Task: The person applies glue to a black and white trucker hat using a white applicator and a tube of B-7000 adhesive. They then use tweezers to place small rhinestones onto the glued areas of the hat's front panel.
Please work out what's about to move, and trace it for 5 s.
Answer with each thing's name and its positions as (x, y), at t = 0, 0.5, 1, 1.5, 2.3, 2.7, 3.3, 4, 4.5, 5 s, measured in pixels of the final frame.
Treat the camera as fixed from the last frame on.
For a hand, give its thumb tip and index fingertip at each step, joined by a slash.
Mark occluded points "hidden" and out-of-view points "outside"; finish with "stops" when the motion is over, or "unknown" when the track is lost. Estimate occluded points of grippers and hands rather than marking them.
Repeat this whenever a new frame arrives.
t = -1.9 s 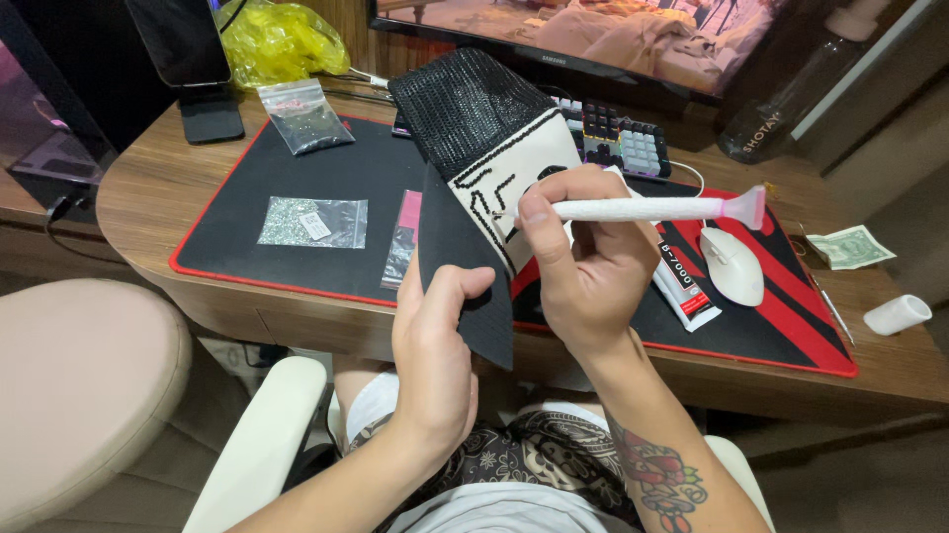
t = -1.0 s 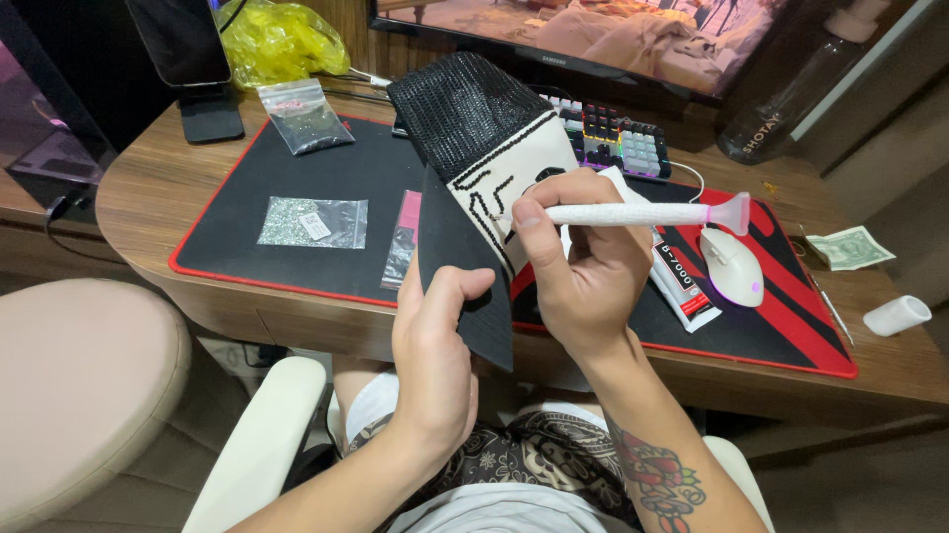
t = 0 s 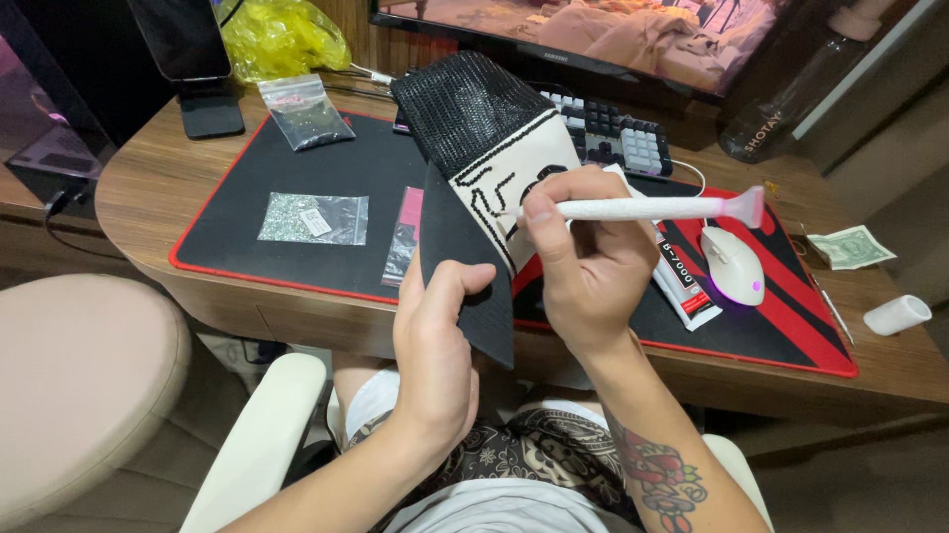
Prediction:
black and white trucker hat: (483, 173) (495, 189) (492, 191) (494, 192) (491, 190) (493, 189) (495, 190) (487, 176) (467, 175) (459, 177)
white applicator pen with pink end: (638, 209) (686, 213) (656, 212) (638, 227) (627, 230) (643, 225) (663, 221) (714, 218) (613, 319) (594, 325)
left hand: (477, 278)/(470, 251) (475, 274)/(460, 279) (473, 270)/(456, 273) (477, 273)/(464, 273) (475, 273)/(466, 274) (475, 273)/(469, 271) (476, 272)/(463, 270) (475, 254)/(473, 245) (471, 237)/(467, 211) (483, 249)/(466, 202)
right hand: (539, 197)/(537, 212) (587, 194)/(589, 208) (564, 200)/(569, 212) (544, 211)/(544, 221) (535, 208)/(534, 221) (549, 205)/(547, 219) (575, 205)/(575, 215) (659, 181)/(651, 178) (544, 291)/(566, 249) (555, 288)/(546, 274)

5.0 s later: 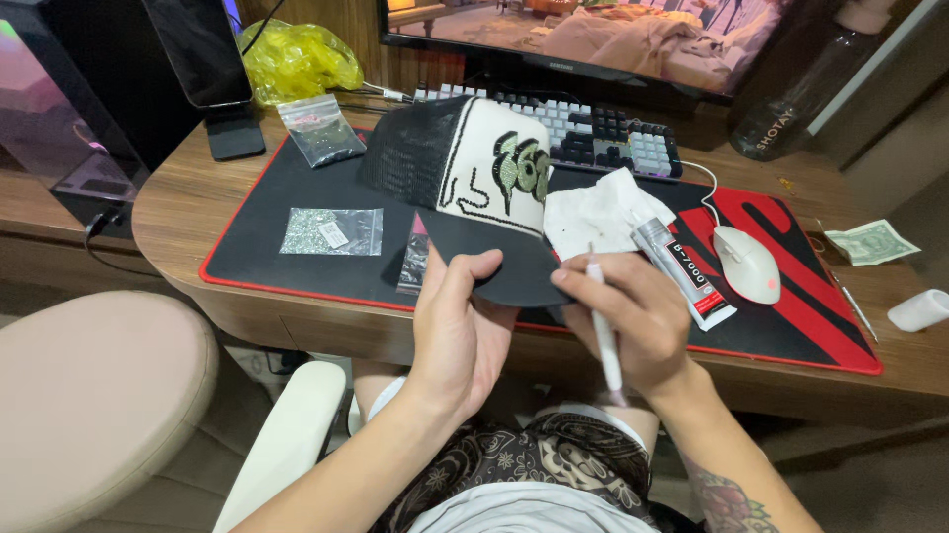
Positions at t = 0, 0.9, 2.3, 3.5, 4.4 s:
white applicator pen with pink end: (603, 326) (654, 307) (612, 325) (602, 332) (685, 266)
left hand: (493, 256)/(476, 211) (524, 262)/(504, 213) (500, 245)/(495, 217) (493, 240)/(486, 221) (485, 231)/(472, 208)
right hand: (564, 291)/(555, 278) (620, 244)/(593, 250) (568, 278)/(551, 270) (554, 291)/(547, 279) (631, 229)/(634, 208)

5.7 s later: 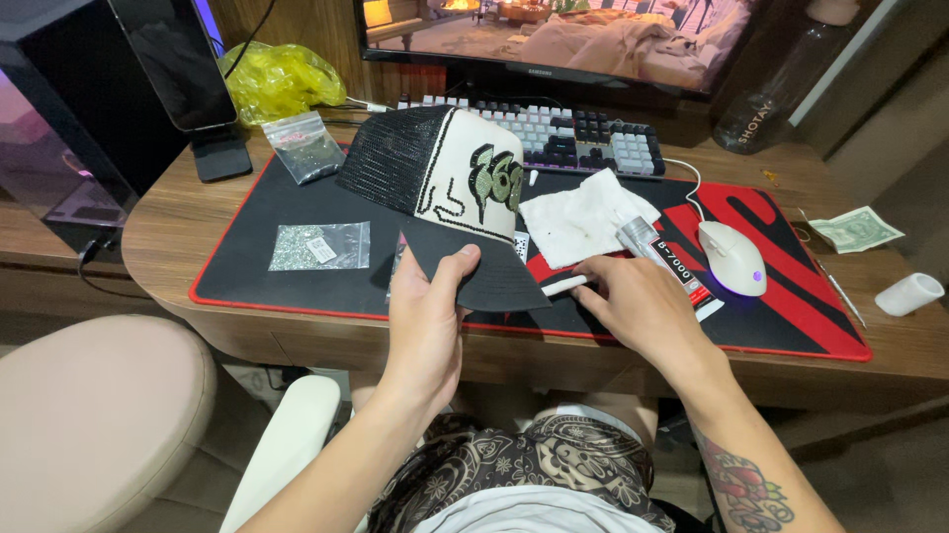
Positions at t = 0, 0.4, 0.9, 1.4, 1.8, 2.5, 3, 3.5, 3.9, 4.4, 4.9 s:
black and white trucker hat: (448, 194) (450, 195) (452, 196) (454, 198) (456, 198) (489, 207) (537, 251) (538, 253) (549, 258) (559, 265) (588, 267)
B-7000 glue tube: (667, 262) (667, 262) (667, 262) (667, 262) (667, 262) (645, 243) (713, 224) (845, 196) (842, 222) (815, 290) (837, 348)
left hand: (475, 238)/(463, 222) (476, 240)/(464, 227) (478, 244)/(466, 229) (477, 248)/(467, 228) (479, 248)/(467, 231) (508, 265)/(491, 256) (534, 318)/(527, 305) (536, 320)/(527, 306) (549, 331)/(540, 316) (561, 342)/(561, 310) (586, 363)/(586, 335)
right hand: (581, 297)/(578, 276) (580, 297)/(576, 277) (578, 300)/(571, 278) (579, 297)/(567, 282) (572, 306)/(564, 290) (630, 270)/(654, 212) (705, 215)/(689, 211) (806, 177)/(909, 109) (808, 213)/(769, 150) (748, 283)/(725, 234) (739, 327)/(764, 258)

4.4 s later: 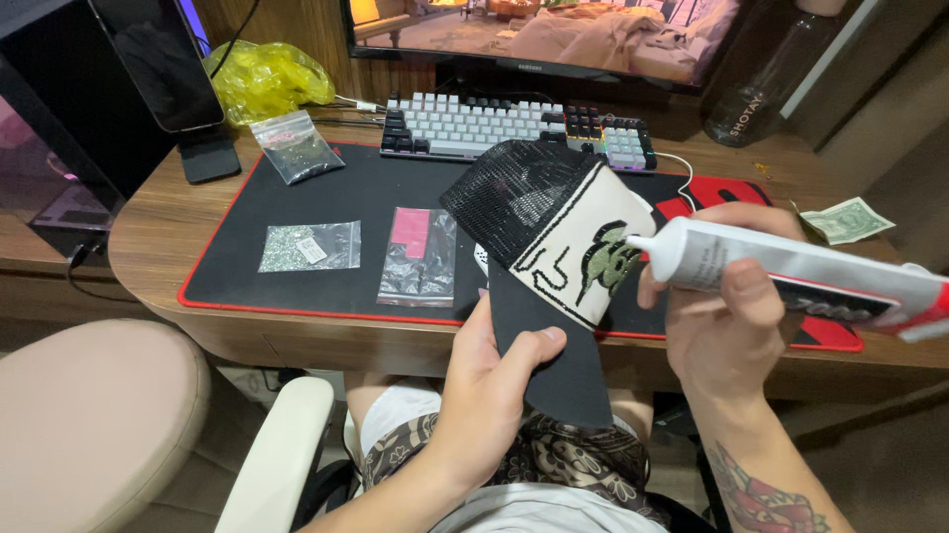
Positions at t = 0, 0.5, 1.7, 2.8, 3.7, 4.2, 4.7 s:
black and white trucker hat: (549, 259) (577, 260) (572, 268) (430, 169) (294, 111) (285, 195) (288, 195)
B-7000 glue tube: (801, 278) (820, 335) (771, 405) (674, 168) (683, 179) (702, 189) (658, 163)
left hand: (551, 336)/(551, 304) (576, 357)/(576, 328) (588, 370)/(586, 319) (439, 238)/(425, 217) (277, 157)/(274, 133) (263, 244)/(237, 245) (496, 194)/(514, 170)
right hand: (735, 273)/(713, 224) (725, 317)/(751, 247) (652, 348)/(697, 281) (612, 169)/(617, 186) (624, 172)/(633, 194) (652, 170)/(644, 183) (610, 141)/(603, 170)

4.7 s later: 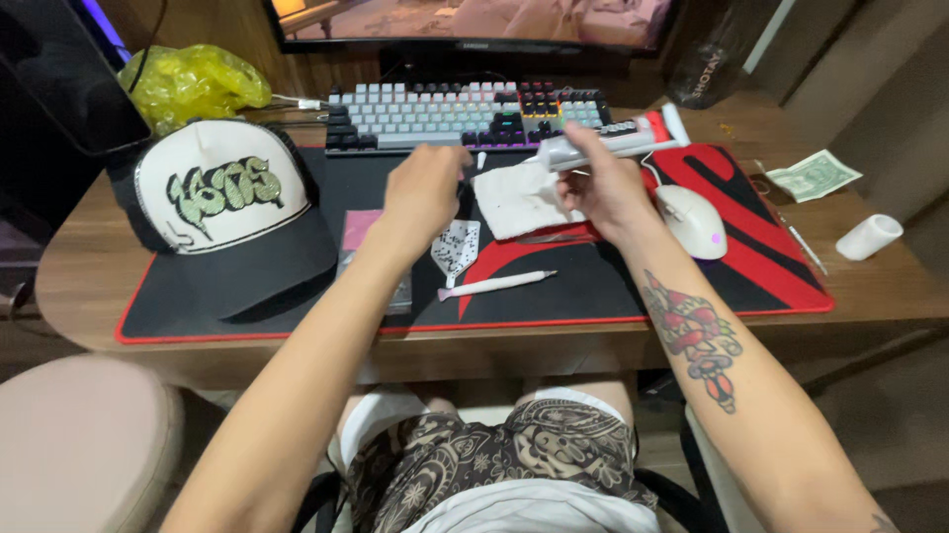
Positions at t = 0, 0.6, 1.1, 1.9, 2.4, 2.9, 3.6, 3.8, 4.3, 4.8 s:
black and white trucker hat: (225, 212) (225, 212) (225, 212) (225, 212) (225, 212) (225, 212) (225, 212) (225, 212) (225, 212) (216, 189)
B-7000 glue tube: (611, 141) (581, 131) (581, 134) (600, 137) (602, 140) (581, 144) (613, 134) (619, 133) (657, 152) (659, 171)
left hand: (450, 188)/(466, 161) (496, 174)/(485, 173) (508, 170)/(511, 168) (495, 165)/(502, 158) (491, 150)/(502, 162) (513, 172)/(522, 162) (476, 164)/(478, 166) (475, 153)/(487, 166) (229, 311)/(259, 312) (132, 257)/(164, 202)
right hand: (561, 121)/(559, 151) (523, 130)/(535, 154) (525, 128)/(535, 153) (550, 123)/(556, 151) (554, 119)/(557, 147) (520, 137)/(534, 156) (588, 100)/(563, 120) (603, 102)/(562, 120) (652, 122)/(604, 144) (658, 141)/(606, 155)

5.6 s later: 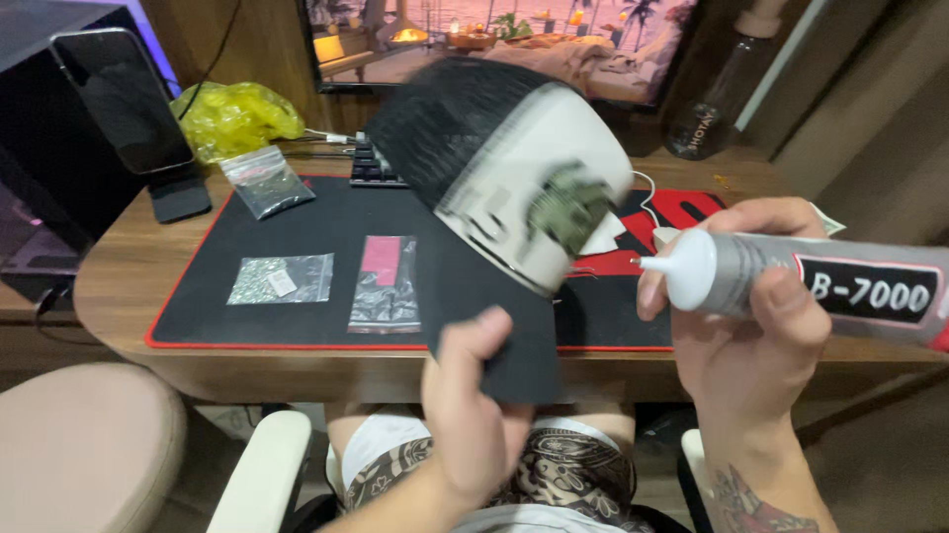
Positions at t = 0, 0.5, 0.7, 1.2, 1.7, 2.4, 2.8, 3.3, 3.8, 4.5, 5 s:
black and white trucker hat: (501, 215) (537, 310) (533, 306) (538, 311) (528, 304) stops
B-7000 glue tube: (816, 281) (773, 351) (786, 336) (747, 354) (745, 412) (738, 401) (739, 398) stops
left hand: (488, 317)/(495, 288) (581, 406)/(547, 316) (567, 413)/(552, 322) (477, 305)/(566, 267) (466, 307)/(534, 277) (468, 307)/(534, 280) (470, 309)/(534, 276) (470, 308)/(535, 282) (469, 310)/(534, 283) (469, 311)/(540, 291) (470, 308)/(540, 282)
right hand: (767, 276)/(726, 237) (651, 333)/(671, 260) (707, 335)/(684, 266) (636, 339)/(644, 273) (603, 370)/(639, 307) (599, 364)/(632, 302) (599, 364)/(632, 302) (601, 365)/(630, 304) (601, 365)/(630, 304) (606, 359)/(636, 301) (608, 358)/(641, 301)

